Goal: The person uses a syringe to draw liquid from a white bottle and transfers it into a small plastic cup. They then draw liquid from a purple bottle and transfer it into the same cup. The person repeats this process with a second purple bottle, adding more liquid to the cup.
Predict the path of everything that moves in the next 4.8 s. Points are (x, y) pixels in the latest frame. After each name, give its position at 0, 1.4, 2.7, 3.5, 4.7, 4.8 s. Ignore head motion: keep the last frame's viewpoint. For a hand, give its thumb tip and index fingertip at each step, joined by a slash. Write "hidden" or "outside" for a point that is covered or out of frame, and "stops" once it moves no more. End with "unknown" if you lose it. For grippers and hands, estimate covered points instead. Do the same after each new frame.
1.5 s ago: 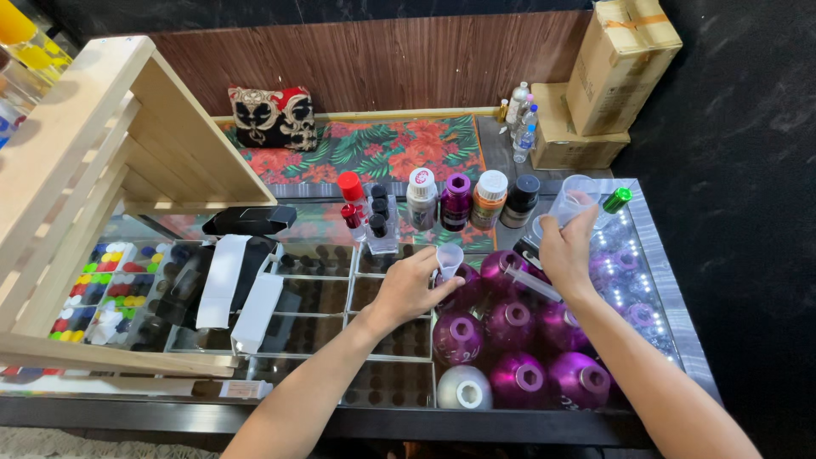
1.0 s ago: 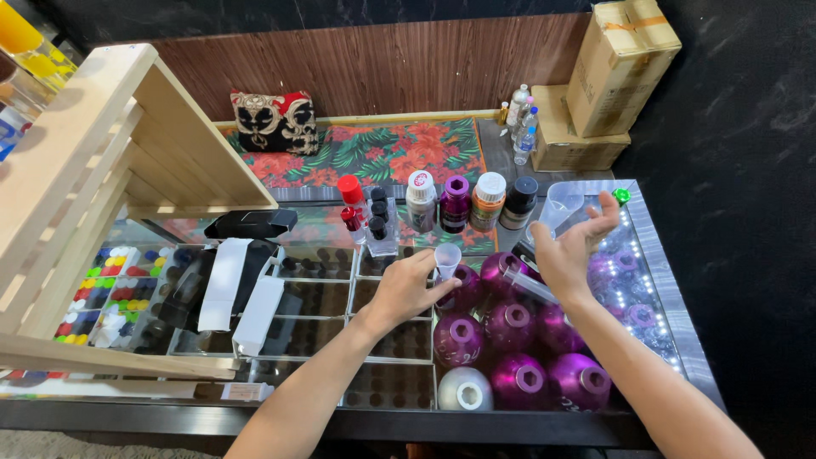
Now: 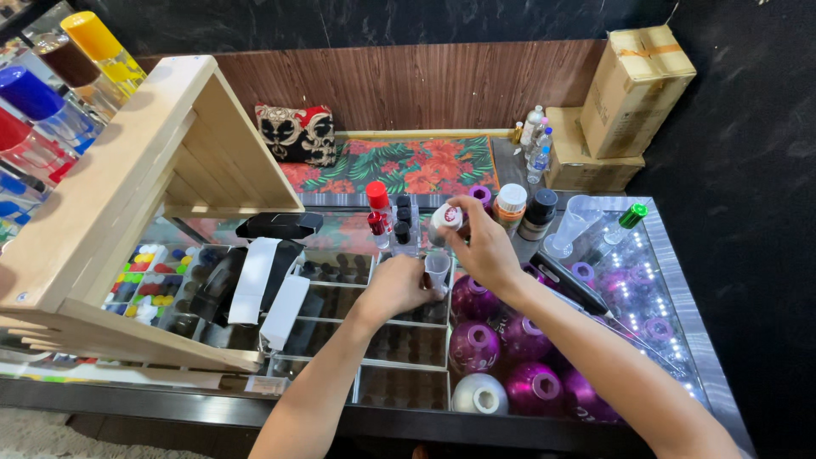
small clear plastic measuring cup: (437, 269) (454, 239) stops
white labeled bottle: (444, 227) (493, 291) (495, 291) (496, 289) (489, 288) (486, 302)
white bottle cap with pink logo: (451, 215) (502, 276) (504, 274) (504, 273) (510, 271) (511, 271)
left hand: (441, 295)/(425, 291) (505, 317)/(504, 271) (504, 318)/(504, 270) (507, 316)/(505, 271) (501, 313)/(500, 274) (505, 324)/(506, 288)
right hand: (441, 231)/(452, 204) (496, 288)/(497, 257) (518, 286)/(517, 243) (495, 289)/(516, 243) (505, 287)/(514, 259) (505, 284)/(517, 277)

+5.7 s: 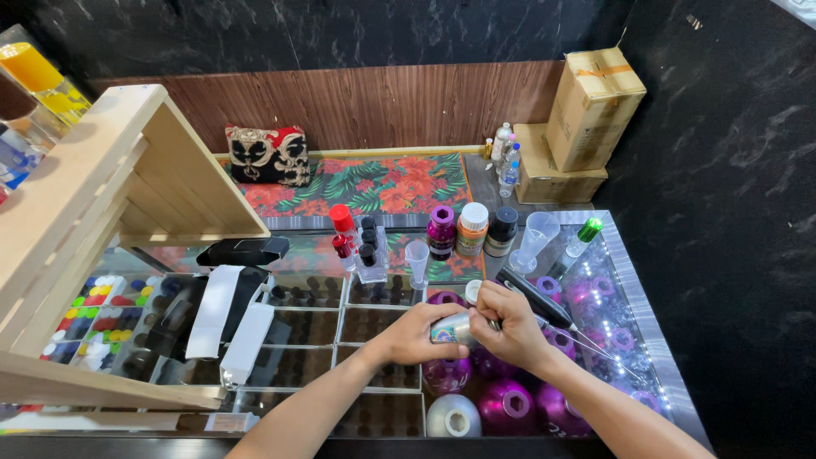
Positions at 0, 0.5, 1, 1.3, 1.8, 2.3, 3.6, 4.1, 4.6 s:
white labeled bottle: (454, 330) (455, 331) (455, 329) (454, 315) (453, 310) (447, 303) stops
clear syringe with long needle: hidden hidden hidden hidden hidden hidden (495, 299) (508, 278) (537, 265)
left hand: (468, 352)/(473, 323) (469, 354)/(474, 324) (467, 353)/(472, 324) (467, 337)/(470, 302) (468, 332)/(464, 293) (463, 322)/(455, 284) (462, 319)/(456, 283) stops
right hand: (470, 307)/(499, 321) (468, 311)/(500, 324) (467, 309)/(500, 322) (478, 301)/(491, 297) (482, 285)/(479, 286) (478, 282)/(485, 282) (490, 307)/(495, 291) (518, 266)/(504, 248) (566, 258)/(550, 246)

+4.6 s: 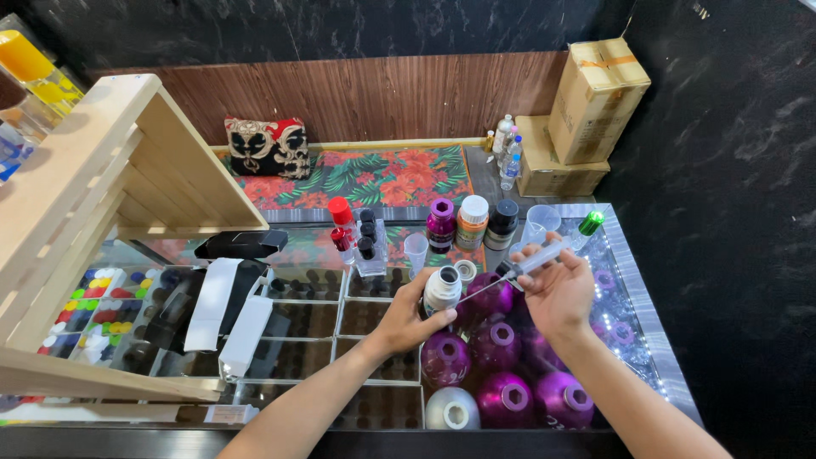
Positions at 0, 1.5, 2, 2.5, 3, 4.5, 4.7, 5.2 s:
white labeled bottle: (442, 292) (456, 307) stops
clear syringe with long needle: (537, 259) (523, 267) (522, 268) (525, 271) (527, 270) (539, 260) (538, 259) (571, 250)
left hand: (456, 310)/(452, 274) (467, 327)/(469, 282) (468, 326)/(469, 284) (468, 329)/(468, 285) (467, 332)/(467, 288) (466, 327)/(466, 285) (467, 328)/(467, 285) (466, 327)/(460, 280)
right hand: (566, 252)/(551, 239) (555, 249)/(524, 240) (555, 250)/(521, 253) (558, 249)/(526, 260) (564, 246)/(526, 263) (552, 249)/(541, 238) (551, 247)/(540, 238) (597, 239)/(581, 229)

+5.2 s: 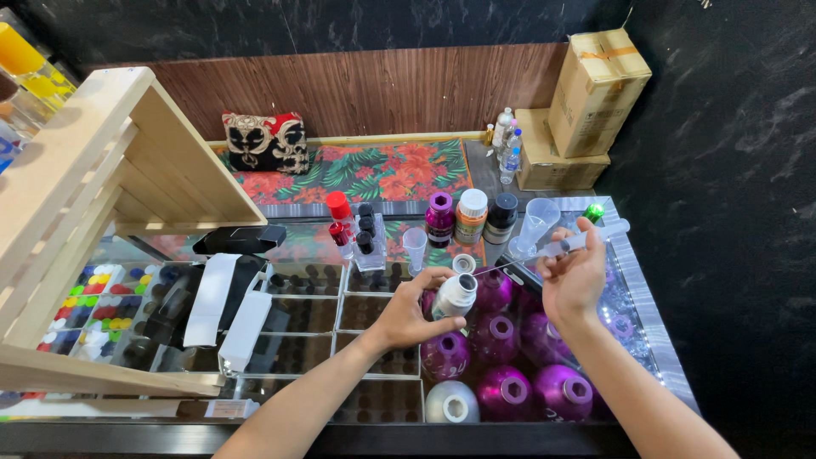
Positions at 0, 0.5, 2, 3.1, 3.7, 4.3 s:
clear syringe with long needle: (570, 244) (562, 246) (523, 245) stops
left hand: (465, 321)/(459, 274) (473, 319)/(462, 267) (402, 259)/(425, 243) (410, 259)/(426, 245) (403, 258)/(425, 252) (402, 258)/(424, 248)
right hand: (596, 232)/(580, 223) (592, 233)/(571, 224) (543, 240)/(568, 224) (544, 241)/(557, 231) stops

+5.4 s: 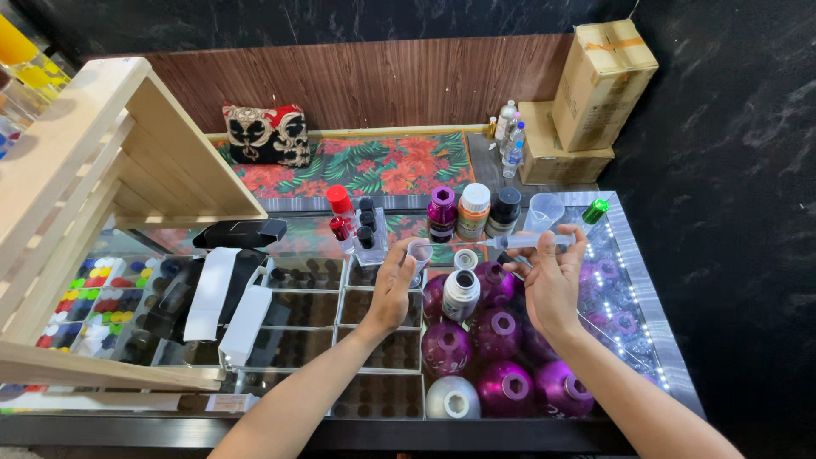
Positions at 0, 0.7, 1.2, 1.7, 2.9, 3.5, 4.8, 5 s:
white labeled bottle: (462, 293) (462, 293) (462, 293) (462, 293) (462, 293) (461, 294) (430, 281) (430, 281)
clear syringe with long needle: (525, 241) (525, 241) (525, 241) (524, 242) (528, 241) (527, 241) (546, 242) (544, 242)
left hand: (411, 254)/(426, 238) (427, 267)/(419, 231) (431, 261)/(423, 235) (432, 266)/(417, 242) (428, 268)/(414, 272) (470, 316)/(465, 264) (440, 302)/(438, 263) (441, 301)/(437, 263)
right hand: (553, 236)/(561, 228) (554, 234)/(558, 228) (554, 234)/(558, 228) (554, 235)/(556, 229) (552, 235)/(557, 229) (554, 235)/(557, 228) (575, 234)/(587, 220) (571, 234)/(582, 220)

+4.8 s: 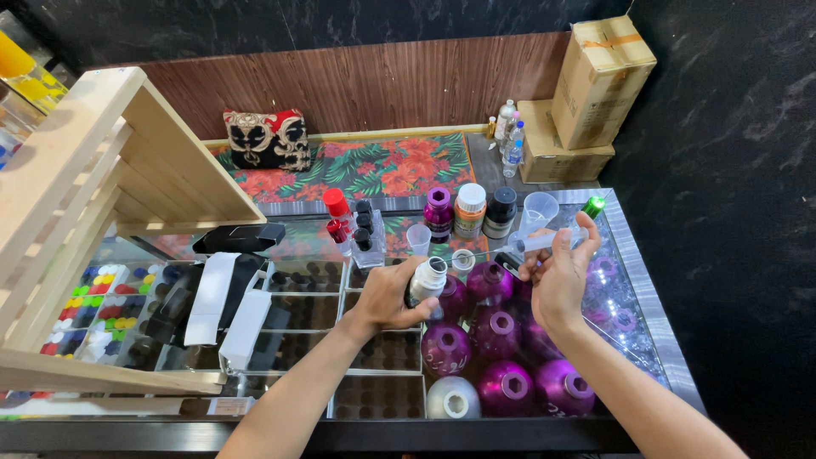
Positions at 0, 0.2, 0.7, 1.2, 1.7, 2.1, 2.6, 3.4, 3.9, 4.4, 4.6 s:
white labeled bottle: (427, 282) (427, 282) (429, 283) (428, 283) (428, 283) (428, 282) (428, 282) (431, 288) (441, 297) (448, 299) (449, 299)
clear syringe with long needle: (542, 241) (540, 241) (538, 240) (538, 240) (540, 241) (540, 241) (539, 241) (498, 247) hidden hidden hidden
left hand: (437, 303)/(435, 264) (438, 301)/(434, 264) (440, 303)/(434, 266) (439, 303)/(434, 267) (440, 303)/(434, 267) (439, 303)/(434, 267) (439, 303)/(434, 266) (444, 307)/(437, 266) (459, 317)/(453, 268) (463, 319)/(458, 270) (464, 320)/(459, 266)
right hand: (570, 232)/(583, 218) (566, 232)/(577, 218) (564, 232)/(572, 217) (567, 232)/(568, 219) (569, 233)/(571, 220) (570, 233)/(571, 221) (571, 232)/(572, 220) (499, 253)/(492, 226) (465, 282)/(465, 256) (468, 286)/(473, 278) (470, 289)/(476, 282)

